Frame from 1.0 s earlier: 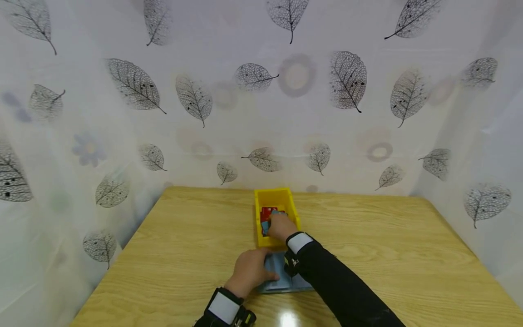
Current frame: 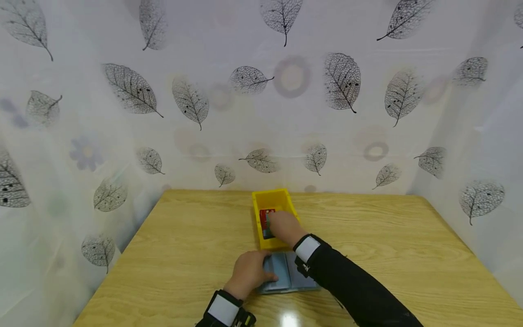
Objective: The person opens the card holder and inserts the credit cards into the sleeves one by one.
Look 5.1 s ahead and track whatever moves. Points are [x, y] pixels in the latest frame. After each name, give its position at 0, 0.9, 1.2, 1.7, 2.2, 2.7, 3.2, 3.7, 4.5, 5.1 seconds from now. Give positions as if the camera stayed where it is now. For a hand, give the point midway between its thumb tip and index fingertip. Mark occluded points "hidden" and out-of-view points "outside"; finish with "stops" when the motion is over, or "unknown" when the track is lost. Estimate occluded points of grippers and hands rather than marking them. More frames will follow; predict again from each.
pale green card holder: [288, 272] [289, 271] [288, 273] [287, 274] [291, 278] [291, 278] [291, 278] [285, 281] [287, 274] [288, 274]
blue credit card with black stripe: [274, 229] [292, 236] [300, 251] [295, 268] [284, 268] [283, 269] [283, 270] [275, 266] [274, 272] [274, 272]
left hand: [274, 269] [274, 268] [274, 268] [275, 268] [274, 268] [276, 268] [276, 268] [275, 269] [271, 266] [264, 262]

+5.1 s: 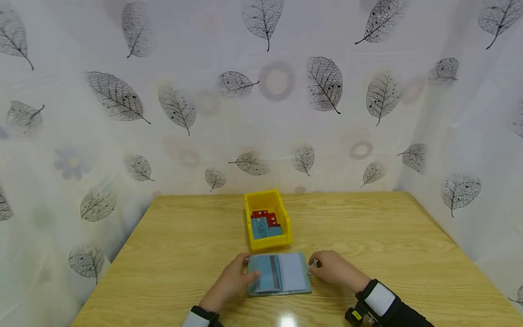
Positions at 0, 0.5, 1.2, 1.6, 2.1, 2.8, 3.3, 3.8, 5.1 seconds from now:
pale green card holder: [279, 274] [279, 274] [280, 274] [283, 275] [286, 275] [287, 277] [286, 277] [281, 274] [318, 242]
left hand: [256, 263] [254, 261] [259, 259] [267, 257] [290, 276] [284, 279] [284, 279] [284, 280] [261, 241]
right hand: [308, 269] [308, 267] [306, 268] [303, 270] [299, 270] [288, 272] [286, 274] [287, 279] [319, 263]

